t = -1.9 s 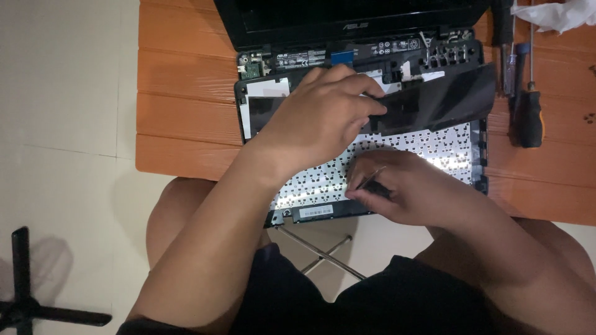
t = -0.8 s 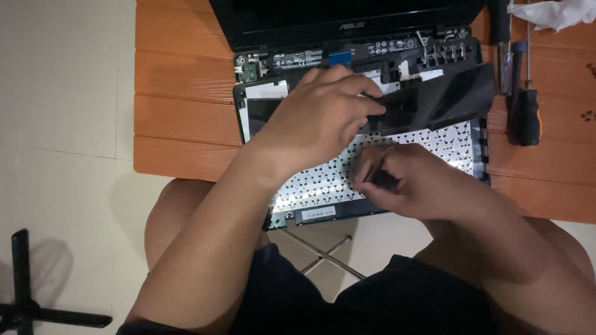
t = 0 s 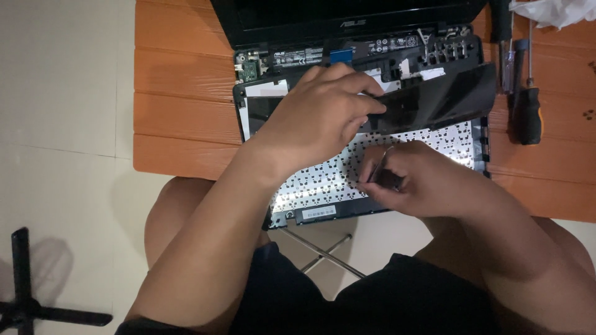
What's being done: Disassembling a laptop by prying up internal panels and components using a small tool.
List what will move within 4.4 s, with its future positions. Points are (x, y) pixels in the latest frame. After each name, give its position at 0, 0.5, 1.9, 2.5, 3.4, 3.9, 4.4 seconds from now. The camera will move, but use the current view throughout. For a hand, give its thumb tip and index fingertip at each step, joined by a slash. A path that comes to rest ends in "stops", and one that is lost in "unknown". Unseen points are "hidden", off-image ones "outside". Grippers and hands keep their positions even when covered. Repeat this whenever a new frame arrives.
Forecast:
thin metal pry tool: (378, 167) (378, 165) (383, 166) (361, 170) (370, 169) (362, 167) (361, 166)
right hand: (363, 191)/(360, 190) (366, 193)/(365, 192) (371, 189)/(372, 194) (342, 186)/(340, 174) (339, 179)/(336, 173) (340, 173)/(338, 169) (339, 173)/(338, 169)

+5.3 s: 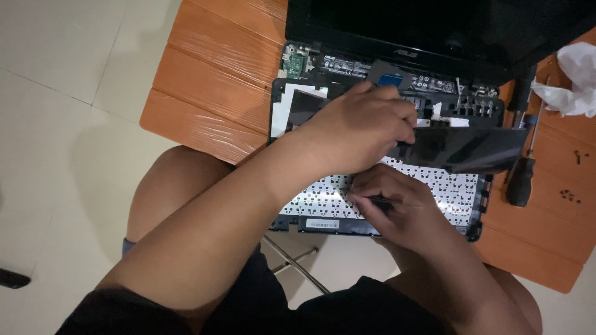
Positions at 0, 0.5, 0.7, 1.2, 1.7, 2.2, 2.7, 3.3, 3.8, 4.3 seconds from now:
thin metal pry tool: (382, 200) (380, 193) (380, 193) (381, 196) (396, 188) (389, 187) (384, 191) (401, 186) (396, 192) (386, 198)
left hand: (392, 140)/(405, 142) (397, 140)/(405, 141) (395, 140)/(405, 141) (393, 139)/(407, 141) (393, 144)/(405, 143) (396, 141)/(398, 143) (396, 140)/(400, 143) (396, 143)/(403, 145) (390, 153)/(400, 143) (385, 156)/(402, 141)
right hand: (354, 198)/(353, 197) (357, 196)/(356, 193) (352, 196)/(354, 193) (354, 197)/(352, 195) (366, 192)/(367, 188) (355, 192)/(357, 188) (354, 194)/(353, 191) (369, 188)/(371, 185) (364, 194)/(365, 190) (363, 197)/(362, 192)

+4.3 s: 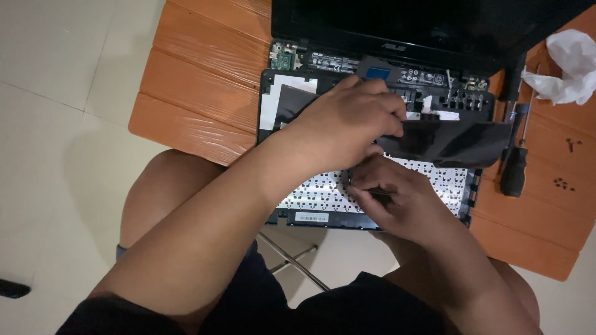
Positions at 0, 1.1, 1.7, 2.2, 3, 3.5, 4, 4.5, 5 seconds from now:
thin metal pry tool: (376, 192) (390, 179) (379, 183) (400, 178) (393, 184) (385, 185) (384, 184) (392, 179) (388, 184)
right hand: (355, 191)/(353, 186) (363, 183)/(363, 178) (361, 186)/(358, 182) (371, 183)/(373, 180) (365, 188)/(365, 183) (366, 191)/(363, 182) (367, 190)/(364, 179) (364, 185)/(364, 180) (368, 189)/(367, 184)

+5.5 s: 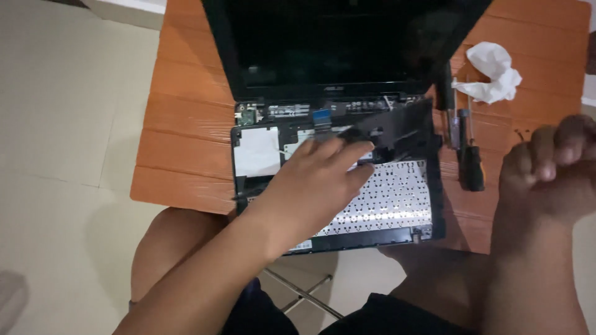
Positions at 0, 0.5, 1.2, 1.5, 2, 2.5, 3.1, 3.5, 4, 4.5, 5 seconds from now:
black plastic insulating sheet: (365, 136) (345, 205) (337, 214) stops
thin metal pry tool: (444, 171) (570, 129) (371, 179) (369, 183) (361, 184) (360, 186) (350, 189) (339, 189) stops
left hand: (345, 187)/(365, 170) (402, 273)/(378, 268) (390, 255)/(398, 255) (391, 252)/(399, 252) (386, 250)/(399, 251) (394, 244)/(393, 251) (397, 243)/(395, 248) (391, 237)/(390, 244) (391, 239)/(388, 246) stops
right hand: outside/(574, 156) (575, 114)/(552, 116) (348, 183)/(347, 193) (340, 186)/(339, 188) (333, 189)/(332, 187) (329, 186)/(334, 190) (320, 194)/(327, 193) (308, 195)/(311, 199) (307, 194)/(312, 191) (307, 193)/(312, 193) (305, 197)/(311, 197)

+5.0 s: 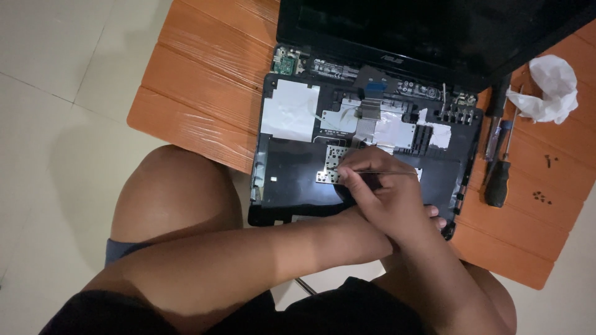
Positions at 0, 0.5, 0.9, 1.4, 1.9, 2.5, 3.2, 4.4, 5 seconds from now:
thin metal pry tool: (374, 172) (374, 173) (377, 170) (381, 167) (381, 169) (387, 167) (399, 163) (384, 173) (383, 174)
right hand: (332, 166)/(337, 168) (337, 168)/(339, 169) (342, 166)/(345, 175) (351, 159)/(348, 170) (341, 159)/(347, 169) (353, 159)/(353, 170) (363, 160)/(362, 167) (346, 169)/(351, 173) (344, 166)/(348, 170)

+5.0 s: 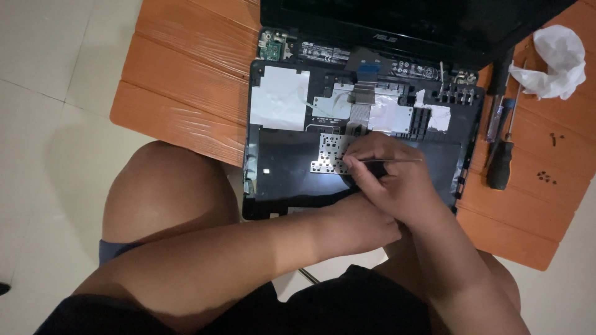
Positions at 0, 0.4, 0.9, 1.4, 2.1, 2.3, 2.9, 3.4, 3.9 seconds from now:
thin metal pry tool: (381, 161) (387, 158) (403, 154) (401, 158) (403, 156) (402, 154) (400, 156) (400, 155) (413, 146)
left hand: (392, 222)/(383, 233) (394, 223)/(386, 231) (388, 233)/(408, 229) (389, 230)/(403, 228) (396, 228)/(407, 228) (395, 228)/(405, 227) (392, 229)/(399, 230) (395, 227)/(398, 229) (400, 226)/(404, 229)
right hand: (339, 155)/(344, 159) (344, 154)/(349, 161) (369, 154)/(379, 169) (355, 152)/(364, 162) (366, 153)/(366, 161) (364, 149)/(365, 155) (365, 152)/(365, 156) (362, 148)/(362, 156) (371, 148)/(373, 169)

